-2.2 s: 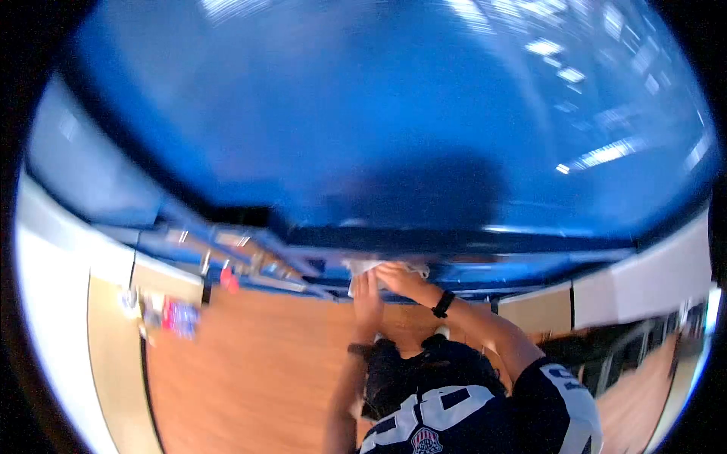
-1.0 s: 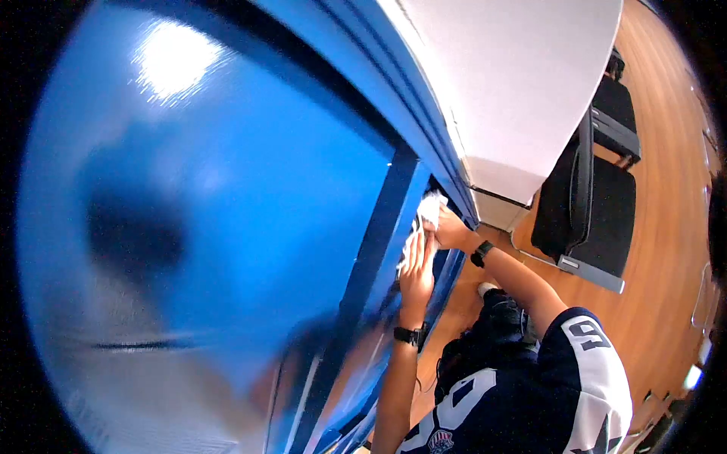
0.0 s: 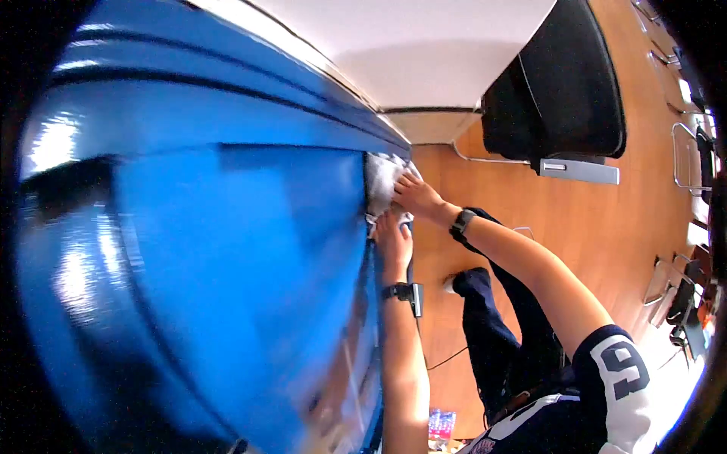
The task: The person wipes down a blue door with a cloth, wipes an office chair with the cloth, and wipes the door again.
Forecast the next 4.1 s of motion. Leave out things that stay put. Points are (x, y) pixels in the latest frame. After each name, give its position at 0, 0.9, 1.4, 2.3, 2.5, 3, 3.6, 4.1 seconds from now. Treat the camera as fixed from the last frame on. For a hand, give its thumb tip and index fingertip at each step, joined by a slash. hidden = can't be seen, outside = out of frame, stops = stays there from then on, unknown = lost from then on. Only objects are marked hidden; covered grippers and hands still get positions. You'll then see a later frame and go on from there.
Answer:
gray cloth: (386, 187) (392, 239) (388, 336) (384, 369) (385, 356) (379, 300) (387, 288) (370, 278)
left hand: (406, 227)/(386, 207) (406, 284)/(397, 267) (402, 359)/(392, 357) (399, 376)/(391, 373) (402, 368)/(391, 361) (399, 318)/(380, 312) (390, 314)/(384, 300) (382, 308)/(388, 302)
right hand: (403, 204)/(397, 196) (403, 267)/(396, 252) (398, 345)/(385, 343) (400, 364)/(390, 366) (399, 350)/(390, 350) (402, 289)/(393, 292) (400, 292)/(390, 287) (357, 283)/(361, 252)

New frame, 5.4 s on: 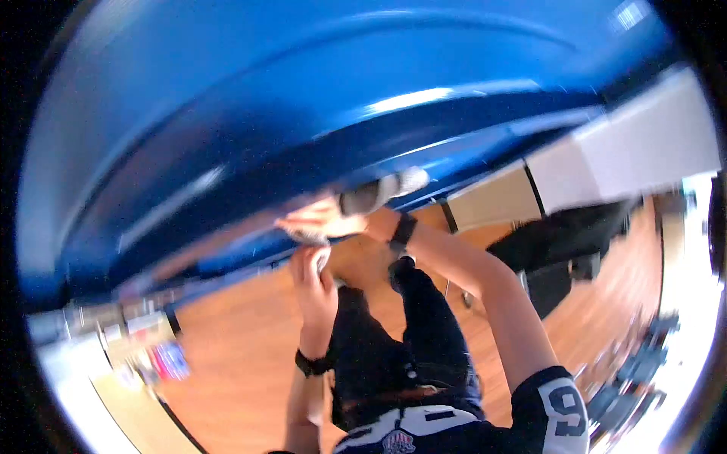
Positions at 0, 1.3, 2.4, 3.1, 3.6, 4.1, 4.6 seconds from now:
gray cloth: (361, 199) (232, 235) (199, 281) (291, 228) (249, 225) (262, 241) (345, 213)
left hand: (322, 267)/(324, 249) (246, 230)/(225, 236) (199, 287)/(185, 274) (302, 235)/(302, 221) (243, 244)/(235, 229) (261, 257)/(270, 242) (341, 216)/(342, 208)
right hand: (310, 235)/(277, 220) (261, 254)/(250, 242) (219, 280)/(196, 274) (308, 240)/(296, 233) (272, 229)/(256, 212) (277, 257)/(257, 254) (369, 219)/(356, 212)

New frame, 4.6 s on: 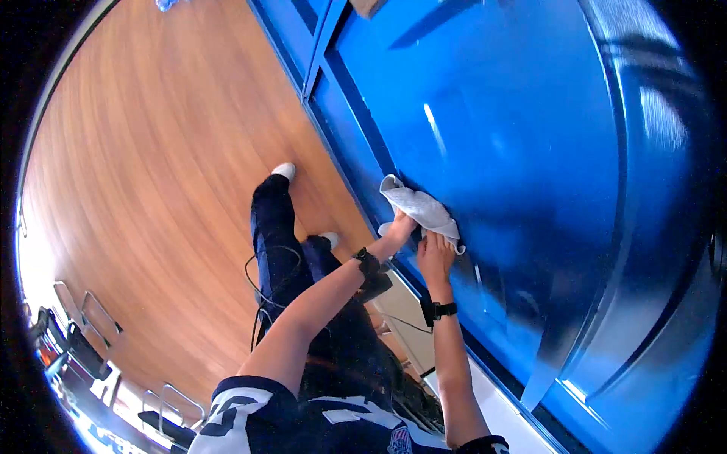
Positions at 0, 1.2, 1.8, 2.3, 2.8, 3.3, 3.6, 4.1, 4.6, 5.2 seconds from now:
gray cloth: (420, 209) (465, 173) (480, 217) (494, 338) (457, 296) (431, 167) (534, 178) hidden hidden hidden
left hand: (415, 204)/(417, 199) (445, 177)/(450, 154) (456, 204)/(466, 197) (484, 345)/(490, 345) (453, 306)/(460, 309) (409, 174)/(438, 171) (462, 248)/(516, 129) unknown
right hand: (422, 239)/(427, 224) (435, 199)/(469, 176) (460, 243)/(463, 244) (479, 336)/(485, 340) (444, 280)/(446, 279) (415, 183)/(432, 171) (466, 251)/(546, 192) unknown

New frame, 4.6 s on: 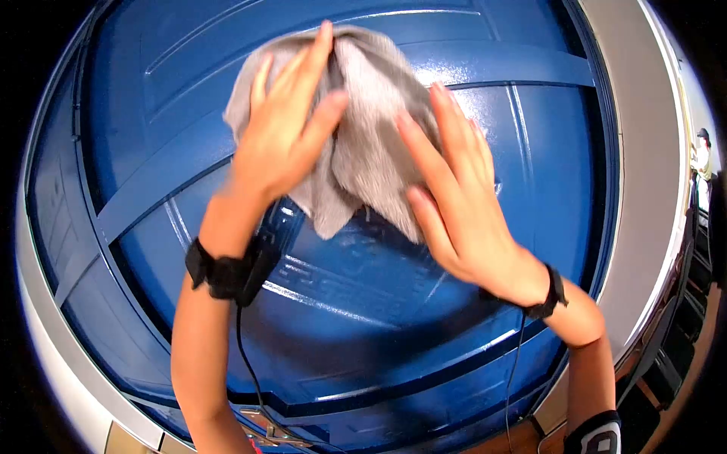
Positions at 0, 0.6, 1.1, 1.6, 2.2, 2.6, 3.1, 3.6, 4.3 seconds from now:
gray cloth: (346, 125) (213, 166) (145, 222) (141, 220) (345, 108) (362, 99) (355, 99) (195, 191) (85, 267)
left hand: (345, 101)/(330, 35) (187, 128)/(189, 108) (106, 207)/(108, 195) (107, 206)/(107, 193) (319, 77)/(305, 56) (326, 61)/(314, 60) (306, 79)/(297, 64) (165, 197)/(160, 175) (73, 259)/(69, 247)
right hand: (408, 198)/(409, 114) (232, 166)/(187, 118) (135, 222)/(108, 189) (123, 234)/(114, 184) (362, 70)/(367, 37) (371, 46)/(386, 29) (377, 27)/(392, 21) (205, 142)/(213, 109) (68, 261)/(67, 240)

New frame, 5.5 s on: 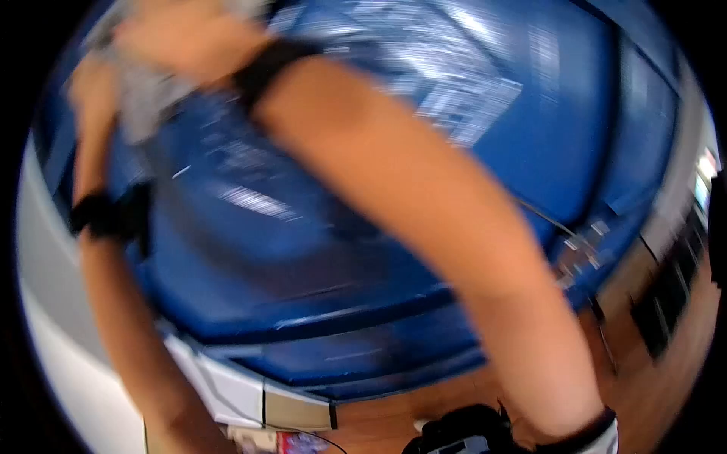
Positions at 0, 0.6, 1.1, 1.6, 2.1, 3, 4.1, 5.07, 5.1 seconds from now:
gray cloth: (150, 77) (143, 75) (191, 33) (500, 44) (589, 115) (597, 213) outside hidden hidden
left hand: (118, 76)/(113, 77) (92, 121)/(88, 120) (112, 88)/(103, 86) outside (593, 114)/(587, 96) (595, 232)/(596, 222) unknown
right hand: (135, 49)/(141, 36) (107, 100)/(116, 82) (203, 64)/(186, 40) (512, 43)/(498, 5) (587, 108)/(582, 99) (585, 241)/(584, 221) outside unknown

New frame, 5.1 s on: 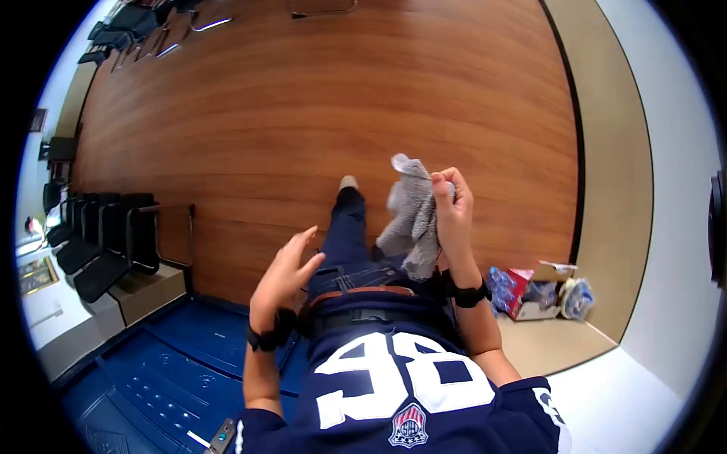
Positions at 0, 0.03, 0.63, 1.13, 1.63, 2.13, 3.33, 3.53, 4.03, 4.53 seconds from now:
gray cloth: (415, 216) (400, 203) outside outside outside outside outside outside outside outside
left hand: (324, 258)/(319, 227) (314, 257)/(307, 227) (301, 14)/(307, 12) outside outside outside outside outside outside outside
right hand: (429, 177)/(432, 189) (415, 165)/(419, 177) outside outside outside outside outside outside outside outside

